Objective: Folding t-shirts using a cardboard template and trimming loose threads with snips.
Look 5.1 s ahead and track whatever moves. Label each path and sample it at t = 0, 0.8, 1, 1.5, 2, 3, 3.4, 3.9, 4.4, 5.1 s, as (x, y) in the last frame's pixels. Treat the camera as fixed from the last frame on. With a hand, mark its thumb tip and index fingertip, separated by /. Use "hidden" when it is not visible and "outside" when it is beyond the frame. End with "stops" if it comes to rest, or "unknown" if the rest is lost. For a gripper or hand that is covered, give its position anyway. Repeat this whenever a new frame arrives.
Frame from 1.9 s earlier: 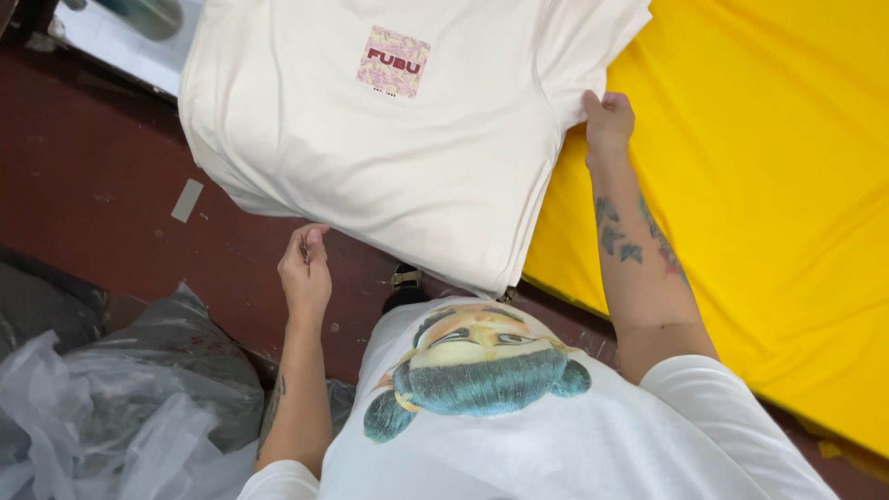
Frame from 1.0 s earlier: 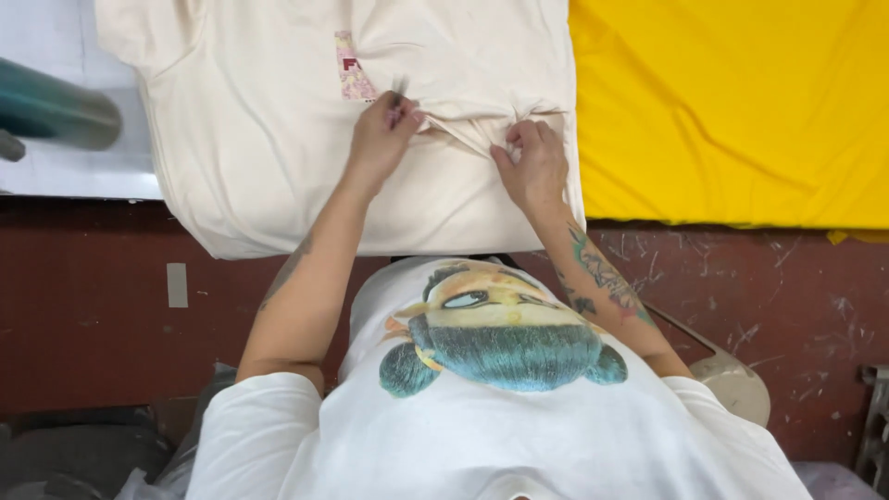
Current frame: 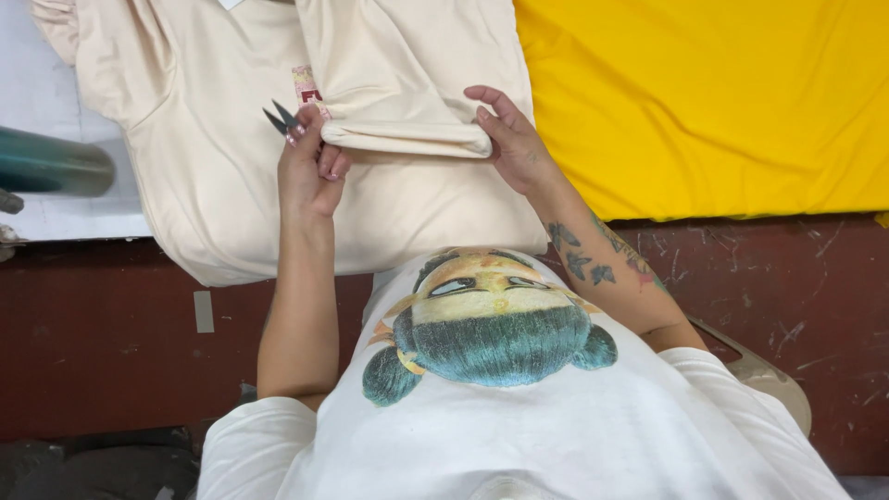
cream FUBU t-shirt: (333, 118) (331, 138) (327, 133) (331, 133) (330, 129) (330, 121) (323, 140) (324, 140) stops
pink-handled thread snips: (288, 125) (307, 152) (303, 139) (393, 147) (410, 140) (319, 170) (290, 180) (240, 184) (217, 188) (294, 191)
left hand: (327, 119)/(314, 118) (319, 141)/(328, 126) (319, 132)/(333, 126) (392, 155)/(381, 121) (401, 152)/(403, 126) (262, 154)/(267, 135) (305, 193)/(292, 181) (269, 186)/(268, 177) (251, 176)/(240, 157) (327, 183)/(317, 165)
right hand: (478, 110)/(468, 97) (459, 170)/(459, 169) (467, 134)/(466, 139) (444, 127)/(441, 130) (436, 131)/(433, 132) (436, 168)/(435, 139) (378, 162)/(382, 125) (360, 112)/(354, 102) (378, 93)/(355, 113) (329, 194)/(332, 165)

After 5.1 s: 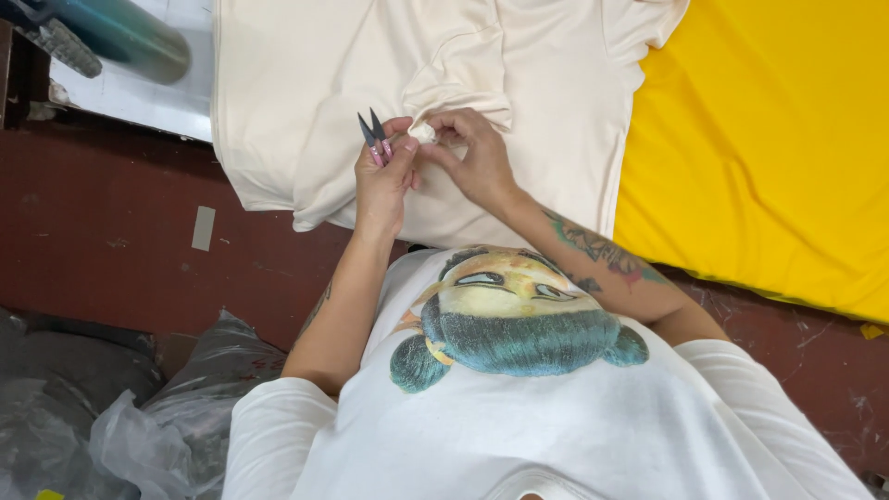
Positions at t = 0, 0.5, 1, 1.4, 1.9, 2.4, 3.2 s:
pink-handled thread snips: (375, 139) (419, 147) (416, 142) (410, 137) (421, 142) (422, 141) (375, 144)
left hand: (411, 141)/(406, 120) (418, 157)/(415, 128) (411, 154)/(412, 127) (404, 151)/(407, 124) (417, 153)/(416, 125) (413, 153)/(418, 128) (401, 151)/(396, 131)
right hand: (414, 153)/(426, 125) (424, 144)/(427, 135) (423, 141)/(427, 132) (424, 138)/(425, 132) (427, 137)/(425, 132) (427, 138)/(426, 134) (486, 125)/(485, 94)

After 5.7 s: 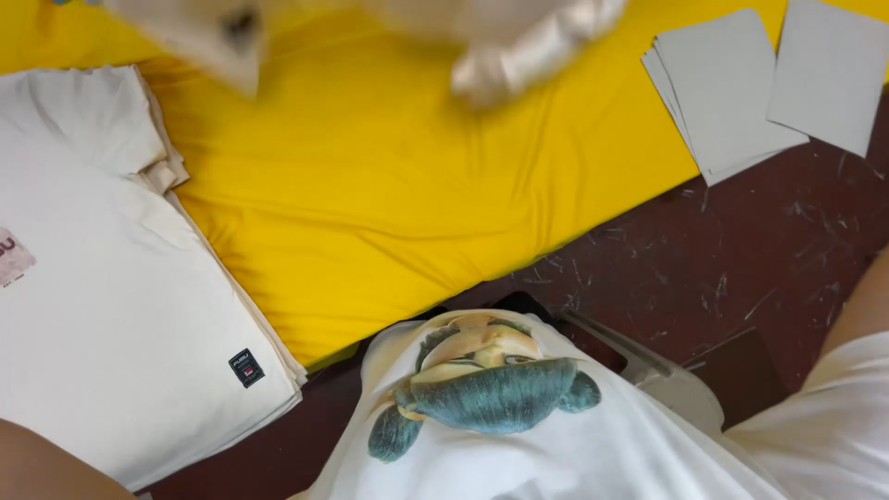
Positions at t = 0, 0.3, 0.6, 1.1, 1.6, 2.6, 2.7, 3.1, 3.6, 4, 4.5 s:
cream FUBU t-shirt: hidden (248, 23) (387, 105) (388, 127) (400, 164) (405, 140) (396, 146) (393, 150) (393, 150) (421, 145) (437, 134)
pink-handled thread snips: hidden hidden hidden hidden hidden hidden hidden hidden hidden (515, 156) (601, 126)

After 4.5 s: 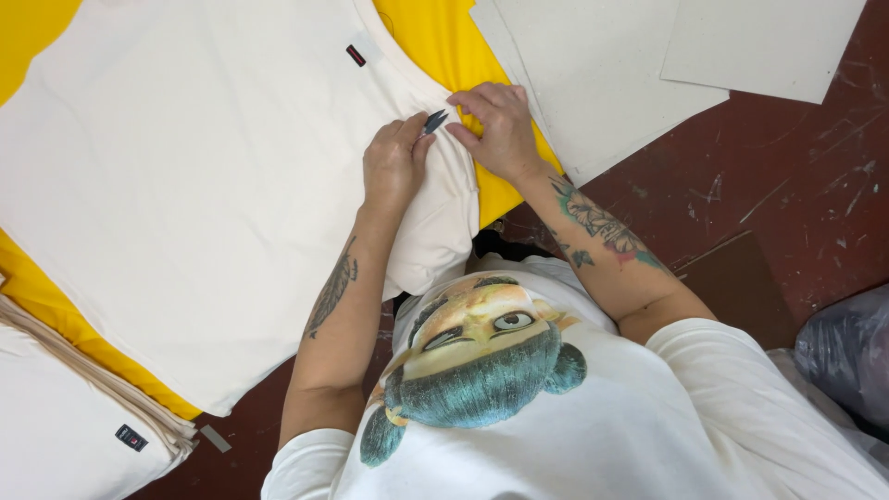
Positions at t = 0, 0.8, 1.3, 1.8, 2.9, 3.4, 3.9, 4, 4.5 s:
pink-handled thread snips: (431, 125) (436, 123) (439, 125) (443, 124) (444, 122) (438, 125) (442, 121) (443, 122) (408, 129)
left hand: (431, 135)/(424, 115) (431, 131)/(428, 115) (437, 135)/(432, 116) (437, 136)/(426, 134) (442, 131)/(427, 129) (433, 139)/(431, 118) (437, 130)/(437, 116) (436, 131)/(438, 116) (411, 138)/(406, 118)

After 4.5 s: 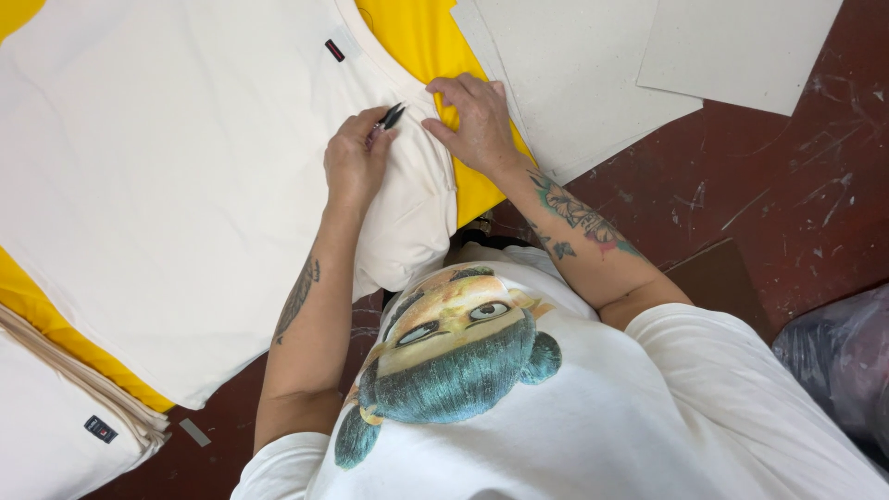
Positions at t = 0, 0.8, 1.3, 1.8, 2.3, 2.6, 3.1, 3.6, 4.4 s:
pink-handled thread snips: (388, 121) (403, 127) (407, 122) stops
left hand: (391, 131)/(386, 110) (411, 135)/(402, 107) stops
right hand: (424, 123)/(429, 92) (414, 87)/(417, 83) stops

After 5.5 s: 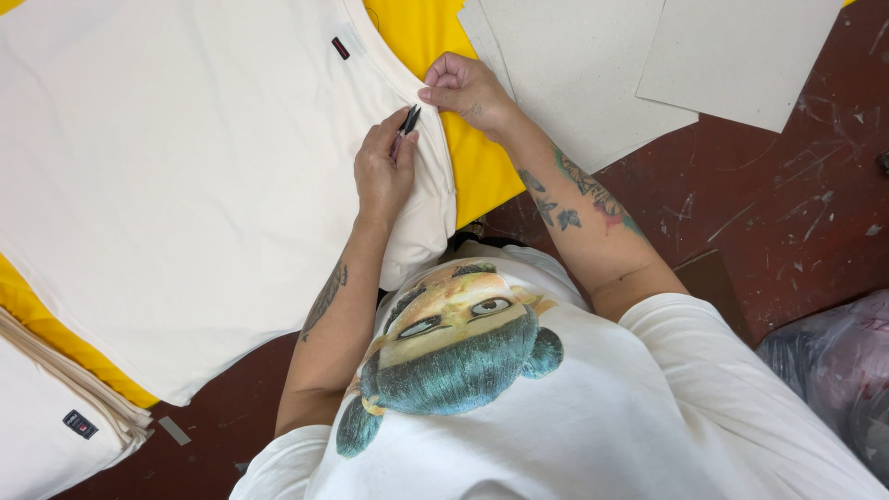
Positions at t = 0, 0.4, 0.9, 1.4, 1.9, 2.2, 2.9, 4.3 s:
pink-handled thread snips: (407, 125) (404, 122) (386, 120) (402, 108) (371, 94) (440, 166) (413, 130) (418, 133)
left hand: (412, 135)/(407, 111) (412, 132)/(405, 109) (401, 126)/(391, 103) (413, 108)/(406, 97) (373, 100)/(374, 92) (455, 164)/(445, 153) (419, 140)/(409, 113) (429, 143)/(415, 117)

